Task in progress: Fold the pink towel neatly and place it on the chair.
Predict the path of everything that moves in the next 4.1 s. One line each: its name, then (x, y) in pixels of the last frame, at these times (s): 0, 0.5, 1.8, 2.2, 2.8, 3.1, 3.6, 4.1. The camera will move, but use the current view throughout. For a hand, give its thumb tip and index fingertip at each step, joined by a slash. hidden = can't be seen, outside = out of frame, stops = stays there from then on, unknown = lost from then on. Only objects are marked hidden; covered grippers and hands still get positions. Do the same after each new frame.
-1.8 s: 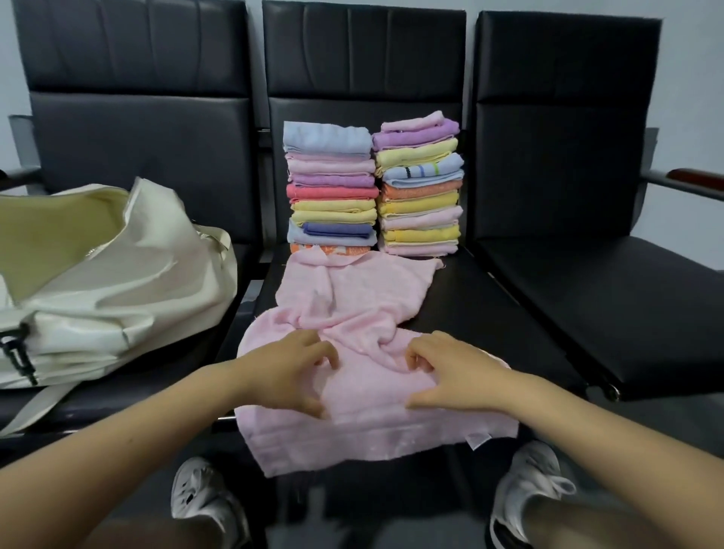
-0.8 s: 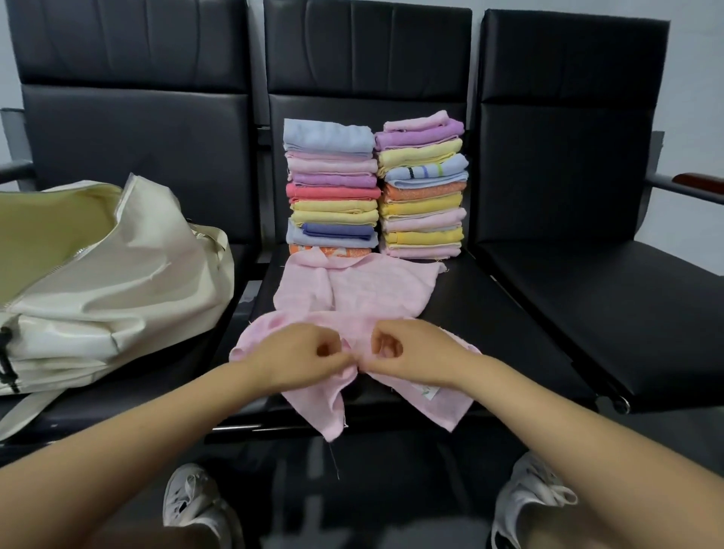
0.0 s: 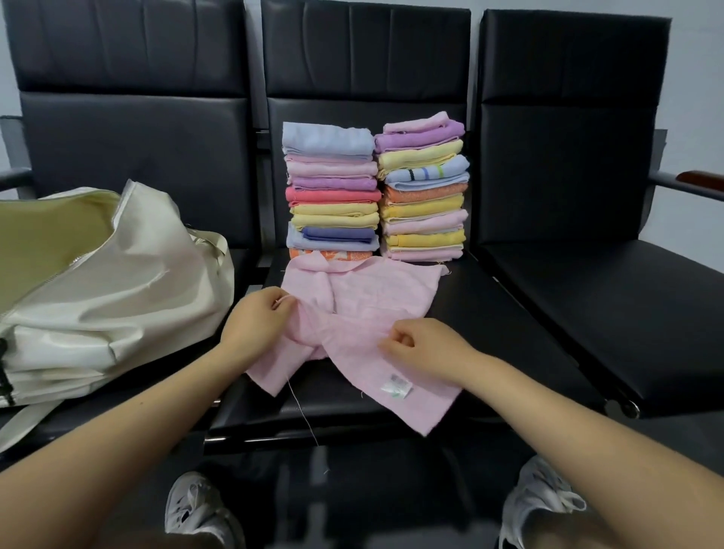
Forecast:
light pink towel: (356, 326) (360, 318) (346, 367) (354, 358) (372, 352) (373, 354) (368, 317) (411, 162)
left hand: (289, 294)/(288, 310) (295, 286)/(298, 298) (299, 333)/(294, 352) (324, 279)/(328, 285) (336, 287)/(331, 289) (319, 298)/(321, 290) (275, 237)/(279, 241) (198, 23)/(214, 59)
right hand: (381, 342)/(402, 352) (380, 353)/(384, 356) (414, 324)/(433, 341) (466, 285)/(463, 294) (456, 316)/(464, 325) (473, 318)/(486, 331) (491, 260)/(502, 278) (583, 19)/(569, 45)

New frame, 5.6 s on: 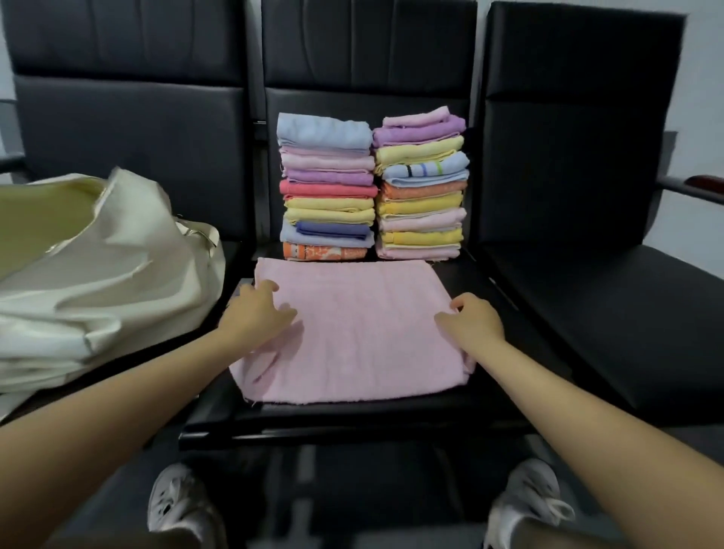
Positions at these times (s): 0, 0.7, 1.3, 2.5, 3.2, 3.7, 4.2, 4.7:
light pink towel: (356, 331) (343, 328) (348, 327) (354, 332) (353, 317) (361, 320) (348, 320) (313, 319)
left hand: (294, 308)/(273, 285) (239, 352)/(232, 327) (347, 397)/(349, 369) (255, 340)/(233, 366) (274, 274)/(264, 290) (289, 278)/(291, 271) (341, 327)/(345, 313) (305, 295)/(315, 300)
right hand: (440, 314)/(450, 306) (448, 316)/(452, 330) (484, 352)/(484, 337) (468, 336)/(473, 350) (441, 272)/(452, 283) (423, 287)/(460, 284) (438, 299)/(439, 303) (340, 293)/(327, 299)

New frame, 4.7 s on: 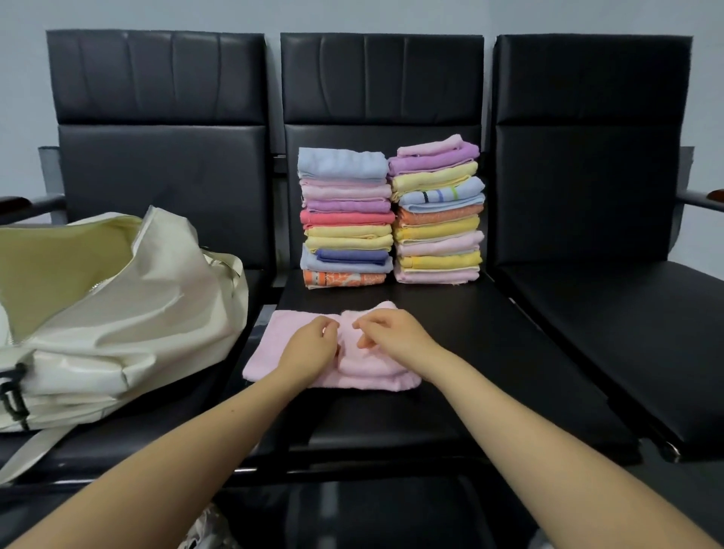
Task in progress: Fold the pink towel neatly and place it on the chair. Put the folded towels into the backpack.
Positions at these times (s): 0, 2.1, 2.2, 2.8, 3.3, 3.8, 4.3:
light pink towel: (337, 349) (366, 312) (357, 265) (314, 160) (346, 149) (336, 159) (326, 160)
right hand: (364, 323)/(351, 329) (358, 300)/(358, 291) (359, 249)/(358, 246) (340, 167)/(338, 175) (363, 140)/(373, 148) (344, 158)/(352, 170) (336, 159)/(341, 170)

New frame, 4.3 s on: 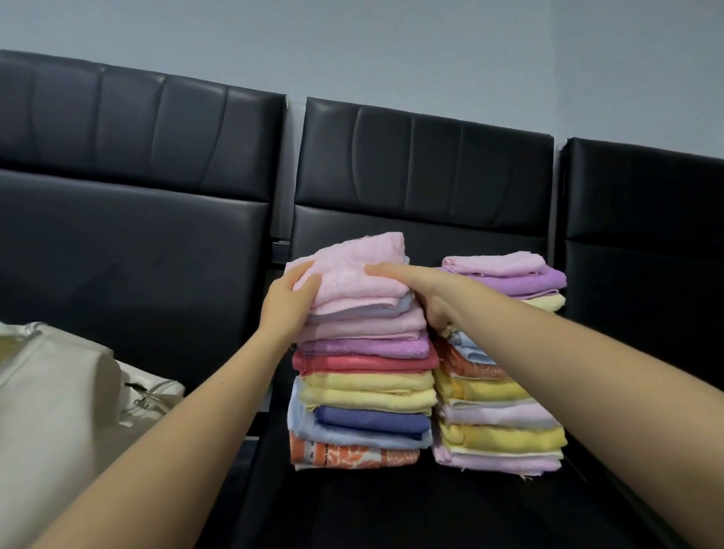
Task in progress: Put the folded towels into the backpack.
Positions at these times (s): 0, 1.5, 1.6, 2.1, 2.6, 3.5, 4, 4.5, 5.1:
light pink towel: (351, 269) (346, 227) (348, 207) (191, 67) outside outside (47, 382) (40, 378) (34, 385)
stack of blue, pink and purple towels: (362, 327) (365, 297) (368, 283) (66, 148) outside outside outside outside (3, 478)
left hand: (317, 274)/(321, 259) (265, 290)/(277, 302) (261, 308)/(273, 327) (20, 169)/(82, 199) outside outside outside outside outside
right hand: (366, 271)/(371, 286) (378, 227)/(381, 245) (389, 214)/(396, 225) (219, 85)/(200, 128) outside outside (46, 386)/(126, 388) (168, 380)/(125, 383) (43, 366)/(88, 401)

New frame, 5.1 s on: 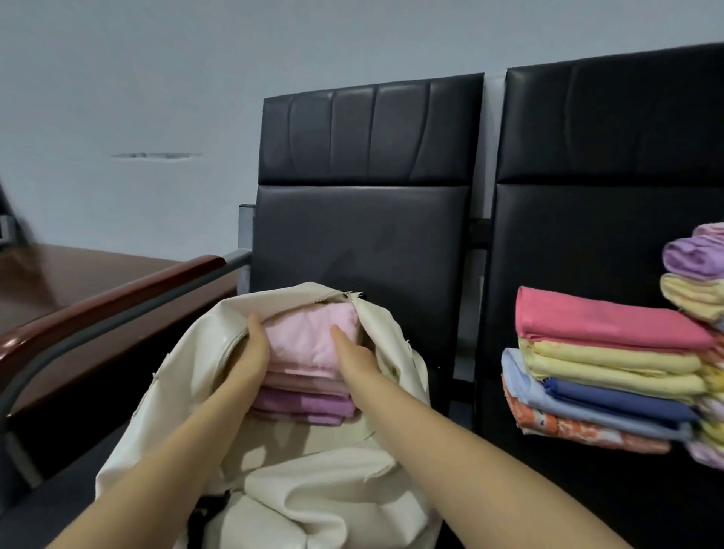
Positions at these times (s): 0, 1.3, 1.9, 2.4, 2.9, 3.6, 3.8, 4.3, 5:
stack of blue, pink and purple towels: (303, 396) (280, 389) (280, 389) (280, 389) (280, 389) (280, 389) (280, 389) (280, 389) hidden
stack of coral, yellow and navy towels: (611, 357) (584, 352) (577, 341) (581, 347) (586, 342) (594, 353) (611, 320) (445, 225) (294, 415)
left hand: (253, 311)/(249, 320) (563, 326)/(529, 307) (537, 332)/(503, 320) (536, 334)/(503, 316) (543, 338)/(518, 313) (556, 332)/(526, 310) (533, 298)/(533, 313) (347, 272)/(410, 291) (261, 366)/(270, 379)
right hand: (334, 324)/(350, 352) (624, 309)/(637, 321) (597, 308)/(595, 314) (614, 280)/(604, 337) (590, 280)/(593, 330) (614, 332)/(606, 340) (636, 278)/(622, 291) (525, 185)/(480, 215) (314, 409)/(343, 392)

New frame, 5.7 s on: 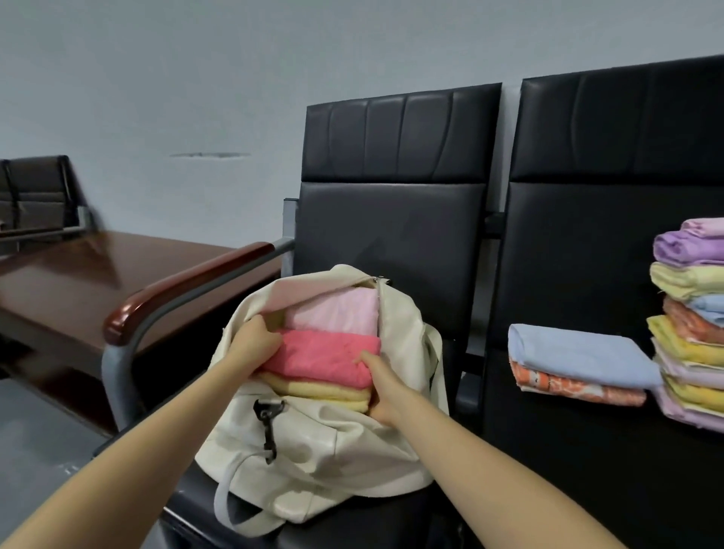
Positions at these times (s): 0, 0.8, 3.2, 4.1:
light blue and orange patterned towel pair: (580, 364) (580, 364) (376, 313) (340, 297)
left hand: (274, 340)/(269, 333) (319, 370)/(312, 352) (339, 293)/(340, 299) (320, 266)/(316, 272)
right hand: (348, 361)/(354, 355) (355, 352)/(373, 359) (404, 302)/(394, 309) (360, 283)/(369, 294)

